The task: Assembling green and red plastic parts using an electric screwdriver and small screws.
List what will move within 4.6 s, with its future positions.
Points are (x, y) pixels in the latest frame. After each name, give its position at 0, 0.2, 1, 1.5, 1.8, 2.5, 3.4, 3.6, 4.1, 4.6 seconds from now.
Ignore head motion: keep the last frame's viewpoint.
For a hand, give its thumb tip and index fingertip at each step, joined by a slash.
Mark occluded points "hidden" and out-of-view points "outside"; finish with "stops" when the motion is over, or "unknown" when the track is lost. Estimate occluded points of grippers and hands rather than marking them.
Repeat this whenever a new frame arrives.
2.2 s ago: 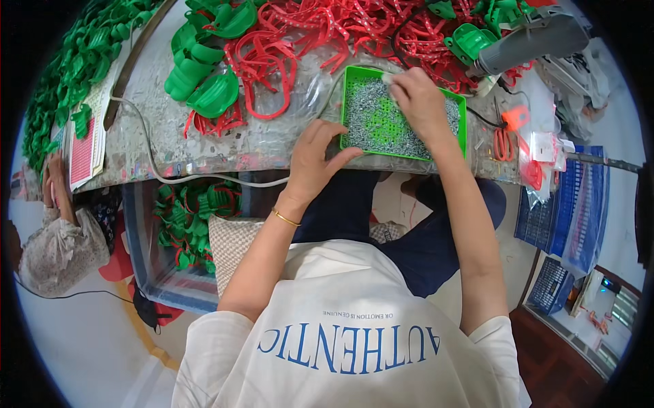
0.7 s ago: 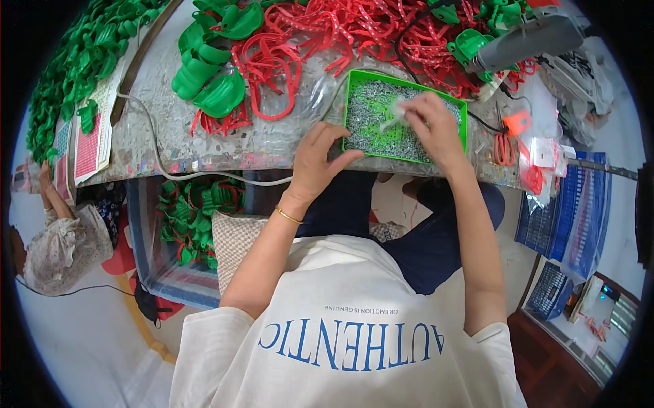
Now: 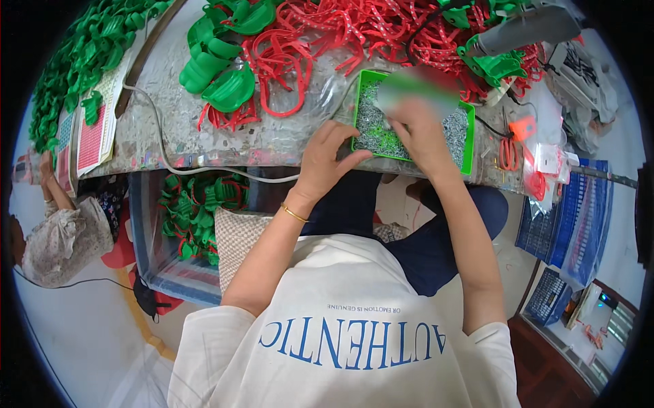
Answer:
crumpled white tissue: hidden hidden (375, 120) (381, 113) (364, 114) (389, 90) (395, 116) (402, 94) (382, 107) (377, 89)
right hand: (393, 120)/(395, 114) (399, 94)/(398, 85) (386, 131)/(384, 124) (384, 122)/(385, 114) (379, 126)/(377, 118) (395, 96)/(395, 88) (407, 117)/(406, 110) (403, 101)/(403, 94) (390, 113)/(388, 102) (384, 97)/(383, 88)

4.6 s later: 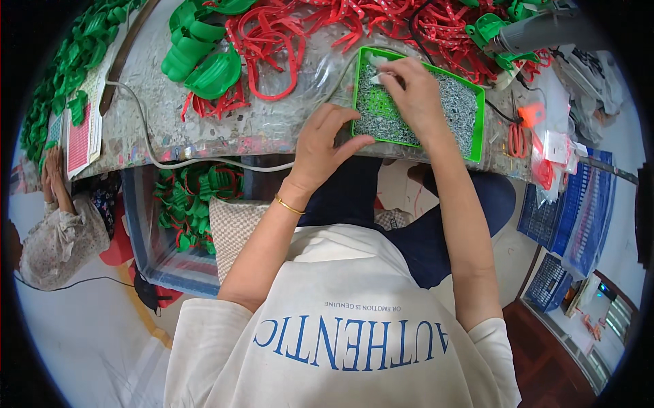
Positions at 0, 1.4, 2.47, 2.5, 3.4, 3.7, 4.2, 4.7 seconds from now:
crumpled white tissue: (377, 67) (368, 74) hidden hidden (402, 112) (395, 100) (377, 108) (385, 94)
right hand: (385, 77)/(384, 67) (375, 84)/(374, 74) (409, 134)/(406, 126) (412, 134)/(409, 127) (411, 117)/(410, 108) (396, 110)/(394, 100) (388, 118)/(385, 108) (394, 98)/(392, 87)

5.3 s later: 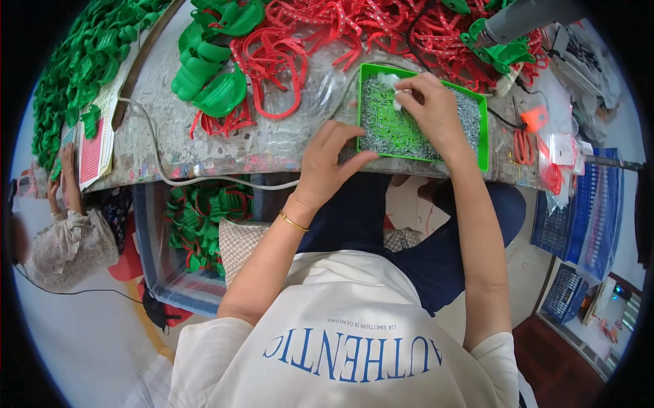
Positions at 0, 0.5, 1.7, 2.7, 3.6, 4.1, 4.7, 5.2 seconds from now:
crumpled white tissue: (392, 88) (370, 117) (384, 120) (371, 109) (387, 104) (370, 143) (375, 138) (371, 148)
heap of small silver screws: (427, 121) (433, 116) (431, 111) (436, 117) (437, 117) (434, 115) (433, 111) (434, 108)
right hand: (400, 95)/(400, 86) (378, 121)/(373, 111) (394, 127)/(393, 114) (383, 116)/(382, 106) (396, 111)/(391, 99) (380, 137)/(376, 131) (392, 138)/(386, 132) (382, 141)/(375, 135)

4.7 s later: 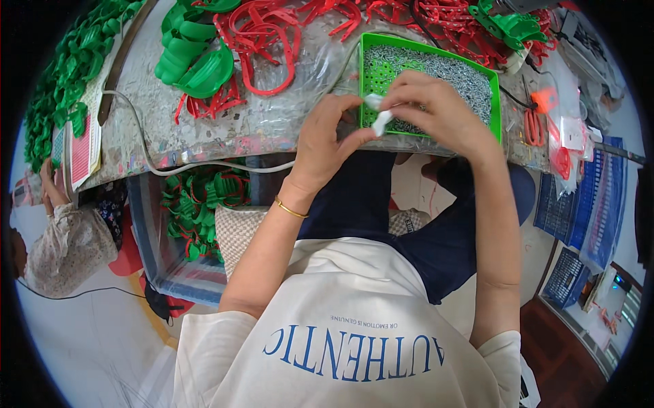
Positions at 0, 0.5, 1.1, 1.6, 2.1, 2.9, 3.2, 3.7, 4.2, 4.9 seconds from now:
crumpled white tissue: (379, 113) (375, 123) (375, 123) (410, 118) (419, 119) (419, 113) (400, 94) (393, 77) (409, 64) (423, 60)
heap of small silver screws: (442, 84) (444, 81) (439, 80) (433, 79) (442, 79) (450, 81) (452, 80) (459, 83) (461, 85) (452, 91)
right hand: (398, 113)/(391, 106) (387, 116)/(378, 109) (395, 118)/(390, 114) (432, 121)/(421, 116) (435, 130)/(428, 122) (434, 117)/(429, 108) (420, 101)/(417, 90) (412, 89)/(408, 75) (423, 80)/(421, 70) (438, 75)/(436, 64)

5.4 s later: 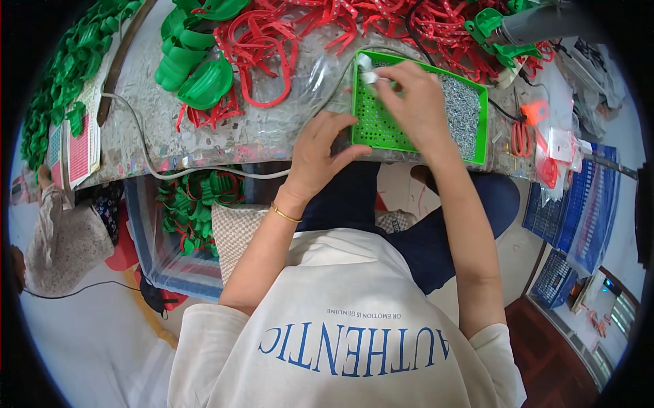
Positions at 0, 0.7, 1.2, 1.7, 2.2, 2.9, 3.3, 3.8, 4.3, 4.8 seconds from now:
crumpled white tissue: (367, 69) (371, 58) (367, 64) (372, 62) (386, 67) (439, 92) (436, 101) (418, 126) (517, 131) (498, 112)
left hand: (365, 150)/(354, 121) (367, 149)/(356, 121) (369, 151)/(360, 122) (371, 153)/(359, 124) (367, 149)/(359, 121) (363, 149)/(354, 121) (362, 149)/(352, 122) (363, 148)/(354, 120) (356, 147)/(346, 121) (352, 147)/(341, 121)
right hand: (376, 81)/(377, 73) (378, 65)/(382, 59) (374, 63)/(378, 58) (382, 65)/(384, 61) (401, 71)/(404, 66) (445, 102)/(448, 96) (442, 114)/(445, 106) (435, 134)/(435, 125) (514, 143)/(509, 128) (591, 159)/(596, 154)

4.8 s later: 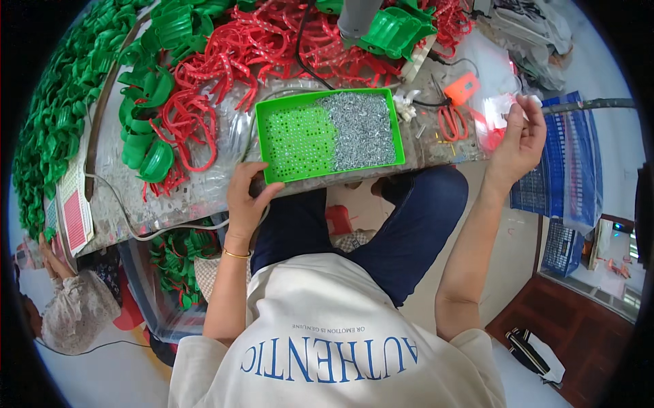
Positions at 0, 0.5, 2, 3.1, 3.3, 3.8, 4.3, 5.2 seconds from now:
green plastic jaw shell: (157, 161) (157, 161) (216, 216) (252, 221) (288, 220) (319, 220) (318, 208) (324, 218)
red U-shaped strip with white teeth: (196, 149) (196, 149) (196, 149) (235, 187) (270, 214) (313, 223) (334, 200) (326, 206)
left hand: (280, 185)/(264, 166) (289, 184)/(274, 162) (183, 225)/(206, 187) (215, 220)/(264, 199) (246, 214)/(299, 194) (282, 210)/(331, 196) (298, 223)/(315, 174) (329, 235)/(319, 175)
right hand: (518, 106)/(524, 98) (424, 101)/(430, 98) (224, 165)/(215, 154) (244, 149)/(238, 137) (288, 194)/(291, 184) (345, 209)/(344, 197) (348, 190)/(347, 184) unknown

